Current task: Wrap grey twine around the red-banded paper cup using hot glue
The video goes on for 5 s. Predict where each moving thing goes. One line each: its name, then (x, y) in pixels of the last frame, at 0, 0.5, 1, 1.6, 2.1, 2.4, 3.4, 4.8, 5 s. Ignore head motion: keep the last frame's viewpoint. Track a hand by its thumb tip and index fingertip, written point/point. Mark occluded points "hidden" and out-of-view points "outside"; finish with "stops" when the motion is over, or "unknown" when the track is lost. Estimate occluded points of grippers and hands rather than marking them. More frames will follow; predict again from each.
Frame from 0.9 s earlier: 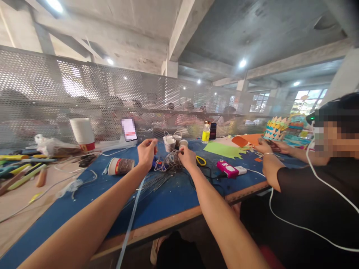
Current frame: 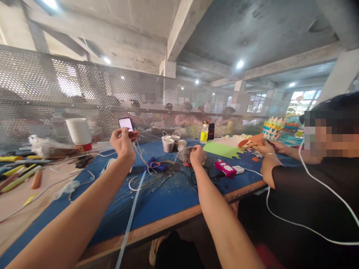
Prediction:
red-banded paper cup wrapped in twine: (111, 164) (111, 164) (111, 164) (111, 164) (111, 164) (111, 164) hidden hidden (118, 167)
grey twine: (182, 156) (183, 157) (179, 161) (175, 163) (170, 163) (176, 159) (173, 162) (157, 174) (152, 176)
left hand: (128, 129)/(127, 130) (100, 119)/(99, 120) unknown
right hand: (196, 149)/(194, 147) (197, 150)/(195, 147) (191, 152)/(188, 148) (183, 143)/(180, 140) (174, 146)/(168, 144) (154, 159)/(148, 153) (195, 134)/(194, 136) (173, 147)/(168, 142) (170, 152)/(163, 145)

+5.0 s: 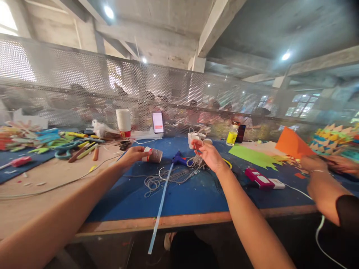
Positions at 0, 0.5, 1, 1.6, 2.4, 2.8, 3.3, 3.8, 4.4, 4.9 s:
red-banded paper cup wrapped in twine: (153, 155) (155, 151) (157, 148) stops
grey twine: (181, 170) (176, 171) (166, 174) (161, 176) stops
left hand: (153, 152)/(151, 153) (154, 151)/(153, 150) (156, 152)/(158, 148) (157, 152)/(159, 148) (160, 157)/(162, 150) (158, 154)/(159, 149) (159, 154)/(161, 149) (157, 155)/(158, 148) stops
right hand: (200, 149)/(194, 141) (193, 151)/(187, 148) (172, 155)/(166, 154) (168, 158)/(156, 148) (162, 158)/(156, 147) (163, 155)/(158, 153) (164, 157)/(163, 156) (169, 155)/(165, 154) (167, 154)/(168, 152) (162, 160)/(164, 159)

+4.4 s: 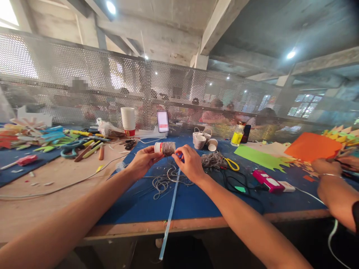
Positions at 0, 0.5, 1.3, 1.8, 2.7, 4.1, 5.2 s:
grey twine: (168, 179) (168, 179) (168, 179) (168, 178) (169, 178) (187, 176) (187, 176)
blue hot glue gun: (186, 159) (186, 159) (186, 159) (186, 159) (186, 159) (186, 159) (198, 137)
right hand: (175, 155)/(176, 153) (170, 161)/(171, 159) (168, 161)/(169, 160) (168, 160)/(171, 158) (175, 152)/(173, 153) (188, 150)/(186, 151) (197, 141)/(199, 139)

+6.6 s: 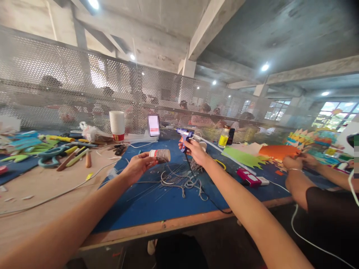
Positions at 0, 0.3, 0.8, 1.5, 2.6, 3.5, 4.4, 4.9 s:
blue hot glue gun: (186, 136) (188, 137) (179, 145) (174, 154) (173, 155) (173, 155) stops
right hand: (184, 141)/(182, 142) (185, 141)/(183, 140) (176, 151)/(174, 152) (170, 159)/(174, 158) (171, 160)/(173, 158) (171, 159)/(174, 158) (172, 158)/(175, 156) (172, 158)/(175, 154)

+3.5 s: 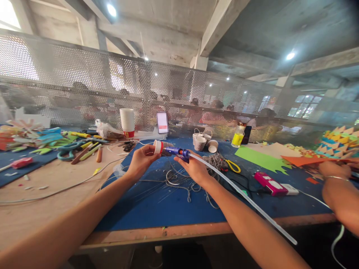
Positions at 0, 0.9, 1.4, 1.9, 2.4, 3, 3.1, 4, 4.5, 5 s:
blue hot glue gun: (179, 153) (181, 151) (181, 150) (183, 150) (183, 149) (181, 152) (185, 148) (190, 155) (189, 158) (189, 158)
right hand: (177, 158)/(181, 156) (178, 157)/(181, 154) (178, 156)/(182, 153) (179, 155)/(182, 151) (179, 155)/(182, 152) (177, 157)/(181, 157) (180, 154)/(183, 156) (190, 157)/(196, 158) (170, 161)/(172, 162) (180, 146)/(179, 148)

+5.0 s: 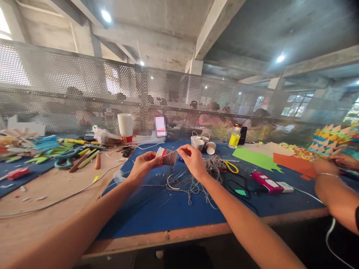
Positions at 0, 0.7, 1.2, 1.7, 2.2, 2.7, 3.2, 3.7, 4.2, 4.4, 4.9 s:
red-banded paper cup wrapped in twine: (167, 157) (172, 163) stops
left hand: (164, 156)/(162, 159) (169, 165)/(167, 165) (171, 167)/(168, 167) (170, 166)/(167, 167) (171, 167)/(169, 168) (170, 166)/(168, 167) (171, 167)/(168, 167) (171, 167)/(168, 167) (171, 167)/(168, 168) (171, 166)/(169, 168) (169, 165)/(167, 166)

